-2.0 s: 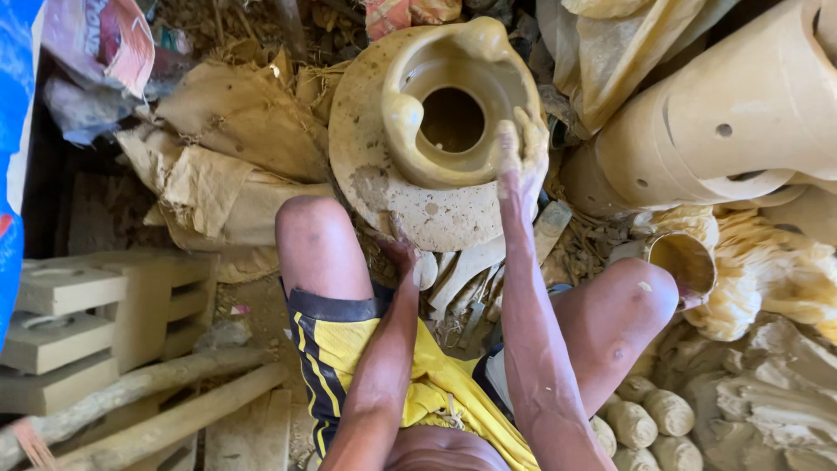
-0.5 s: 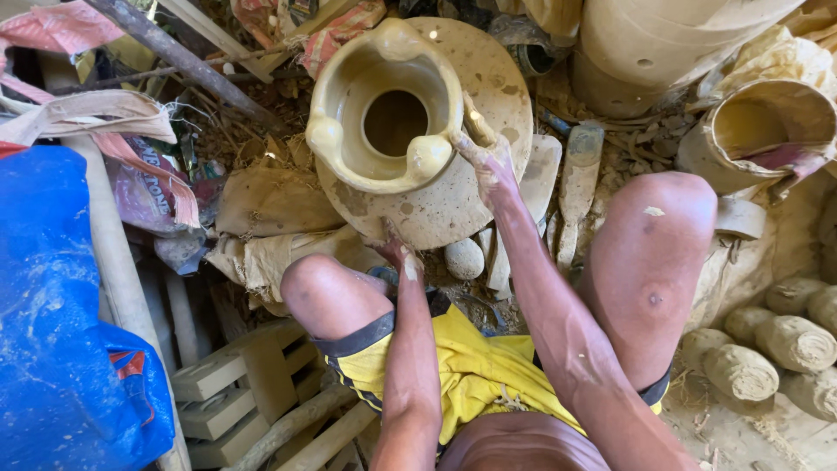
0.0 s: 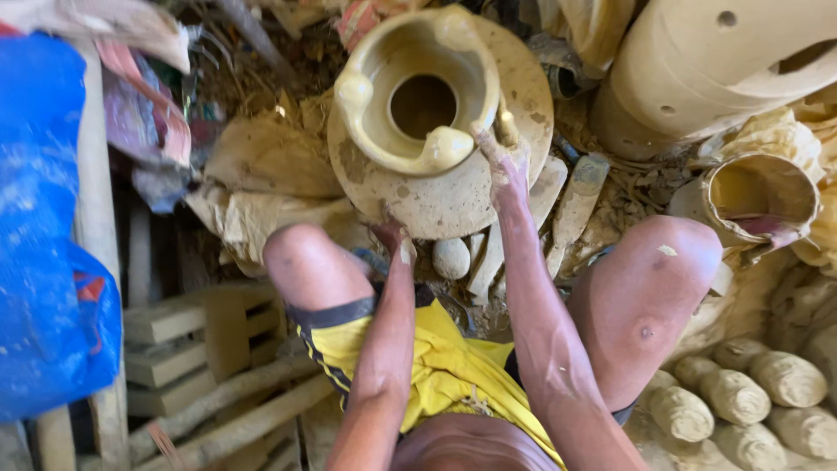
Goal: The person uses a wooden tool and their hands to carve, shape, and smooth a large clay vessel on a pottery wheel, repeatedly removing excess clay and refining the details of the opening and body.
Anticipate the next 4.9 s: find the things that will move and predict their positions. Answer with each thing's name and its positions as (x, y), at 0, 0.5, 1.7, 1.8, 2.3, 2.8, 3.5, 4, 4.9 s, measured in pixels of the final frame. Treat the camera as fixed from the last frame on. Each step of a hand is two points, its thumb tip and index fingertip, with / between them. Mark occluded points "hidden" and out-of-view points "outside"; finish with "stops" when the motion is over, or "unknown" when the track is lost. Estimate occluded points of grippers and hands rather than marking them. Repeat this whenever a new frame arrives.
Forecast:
round pottery wheel: (441, 141) (442, 132) (429, 135) (433, 135) (434, 131) (434, 129) (434, 133) (437, 130) (433, 125)
left hand: (390, 202)/(367, 194) (388, 195)/(366, 196) (393, 200)/(363, 211) (394, 197)/(363, 210) (397, 195)/(368, 208) (398, 198)/(369, 213) (397, 196)/(368, 211) (399, 199)/(366, 211) (388, 202)/(348, 211)
right hand: (475, 124)/(494, 98) (474, 128)/(496, 105) (446, 154)/(458, 118) (446, 155)/(460, 119) (429, 169)/(446, 130) (427, 156)/(445, 114) (427, 143)/(446, 106) (425, 147)/(439, 108) (447, 126)/(486, 95)

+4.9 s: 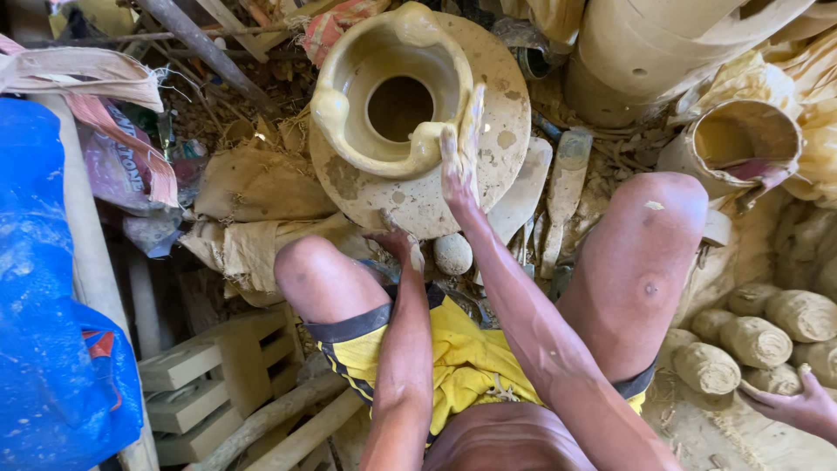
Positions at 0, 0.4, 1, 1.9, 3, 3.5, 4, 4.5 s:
round pottery wheel: (424, 136) (423, 133) (418, 138) (414, 149) (423, 148) (419, 147) (387, 160) (409, 143)
left hand: (393, 219)/(354, 234) (397, 219)/(356, 230) (394, 213)/(364, 231) (395, 212)/(373, 231) (402, 212)/(383, 230) (398, 216)/(379, 232) (398, 188)/(382, 193) (422, 203)/(405, 205)
right hand: (447, 130)/(478, 95) (398, 150)/(423, 97) (409, 132)/(413, 117) (397, 166)/(397, 119) (393, 168)/(398, 140) (390, 146)/(397, 143) (418, 128)/(429, 100) (476, 64)/(494, 43)

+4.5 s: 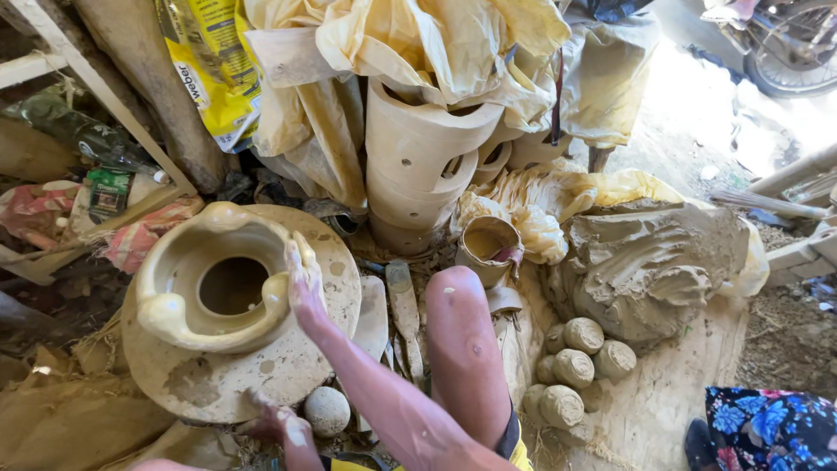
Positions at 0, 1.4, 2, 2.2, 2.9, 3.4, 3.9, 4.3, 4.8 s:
round pottery wheel: (243, 321) (247, 336) (262, 303) (260, 300) (265, 320) (240, 300) stops
flat wooden paddle: (404, 311) (404, 311) (404, 311) (404, 311) (404, 311) (390, 302) (384, 316) (384, 299) (535, 238)
left hand: (271, 376)/(252, 384) (256, 391)/(220, 397) (252, 399)/(208, 415) (255, 396)/(215, 412) (261, 400)/(234, 408) (240, 403)/(235, 400) (251, 396)/(260, 390) (227, 405)/(231, 402) (233, 413)/(220, 412)
right hand: (289, 252)/(300, 233) (262, 318)/(257, 305) (257, 338)/(239, 296) (239, 338)/(233, 310) (394, 263)/(394, 272) (375, 314)/(413, 298) (378, 308)/(380, 298) (373, 310)/(369, 308) (509, 272)/(517, 237)

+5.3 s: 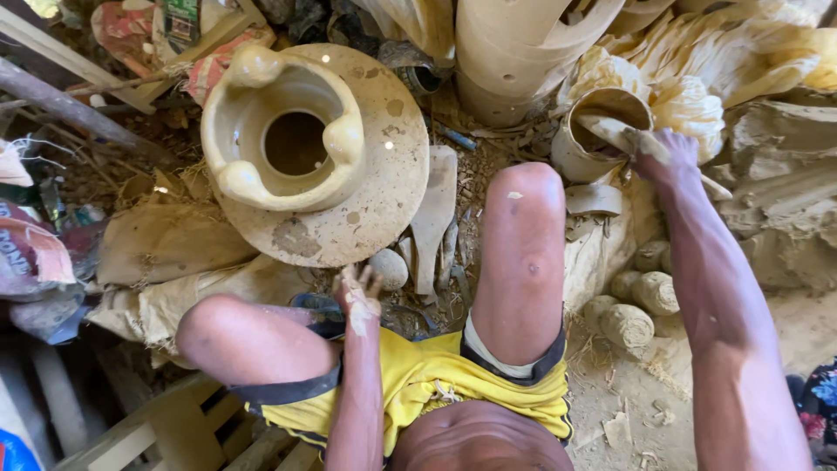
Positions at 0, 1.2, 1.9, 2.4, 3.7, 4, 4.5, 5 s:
clay vessel with three knobs: (284, 131) (284, 131) (284, 131) (284, 131) (284, 131) (284, 131) (327, 119) (331, 117)
round pottery wheel: (324, 160) (324, 160) (324, 160) (324, 160) (324, 160) (324, 160) (344, 162) (340, 165)
flat wooden paddle: (643, 149) (340, 157) (334, 188) (310, 180) (392, 103) (370, 119) (373, 172) (386, 126)
left hand: (343, 270)/(333, 271) (276, 125)/(303, 119) (259, 123)/(296, 104) (277, 123)/(316, 115) (226, 156)/(248, 122) (226, 245)/(223, 242) (321, 246)/(311, 252) (347, 252)/(350, 256)
right hand: (632, 162)/(641, 151) (440, 178)/(425, 120) (426, 194)/(377, 159) (397, 195)/(366, 154) (457, 155)/(458, 122) (446, 162)/(439, 121) (446, 185)/(420, 152) (456, 162)/(448, 128)

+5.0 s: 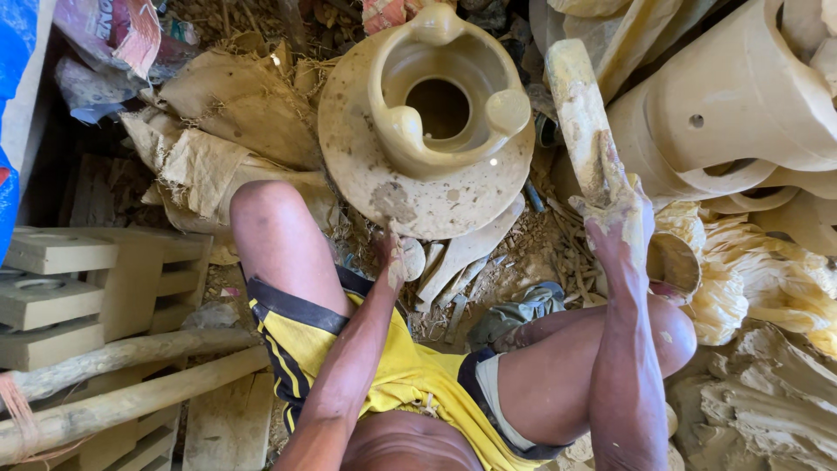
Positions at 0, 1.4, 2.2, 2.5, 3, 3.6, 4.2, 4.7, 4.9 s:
flat wooden paddle: (590, 144) (548, 150) (509, 174) (506, 168) (505, 167) (501, 166) (506, 164) (502, 168) (521, 149)
left hand: (389, 217)/(383, 221) (378, 160)/(343, 137) (435, 75)/(464, 85) (439, 73)/(466, 91) (445, 68)/(476, 91) (457, 79)/(478, 89) stops
right hand: (590, 206)/(602, 175) (562, 214)/(584, 174) (532, 226)/(533, 184) (532, 216)/(532, 176) (524, 217)/(519, 170) (521, 223)/(520, 171) (525, 231)/(523, 183) (524, 215)/(530, 193) (524, 208)/(530, 182)

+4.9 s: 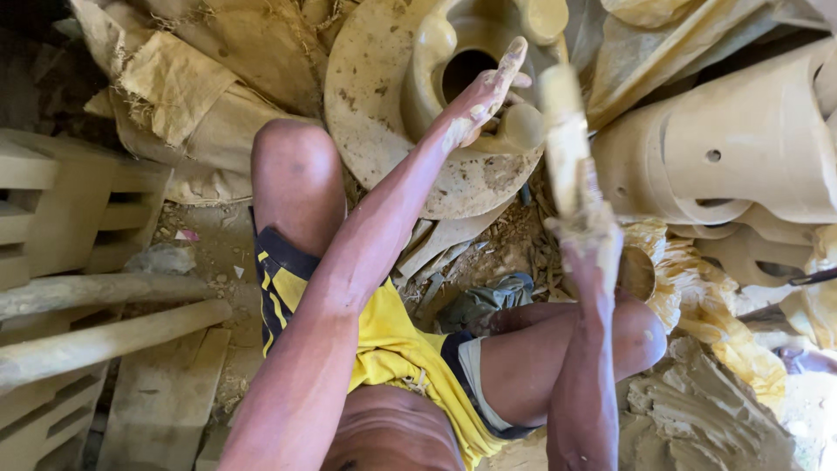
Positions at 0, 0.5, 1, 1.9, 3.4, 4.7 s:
clay vessel with three knobs: (485, 71) (485, 71) (473, 81) (490, 90) (494, 81) (491, 89)
round pottery wheel: (434, 111) (434, 111) (443, 118) (464, 133) (460, 128) (466, 134)
flat wooden paddle: (572, 160) (631, 186) (653, 170) (763, 346) (725, 332) (625, 223)
left hand: (513, 67)/(524, 83) (462, 74)/(477, 58) (335, 143)/(343, 133) (377, 172)/(346, 177) (410, 201)/(376, 209) (412, 211)/(389, 219)
right hand: (560, 220)/(572, 195) (588, 218)/(653, 169) (600, 207)/(672, 163) (722, 282)/(782, 269) (679, 356)/(741, 342) (587, 250)/(642, 208)

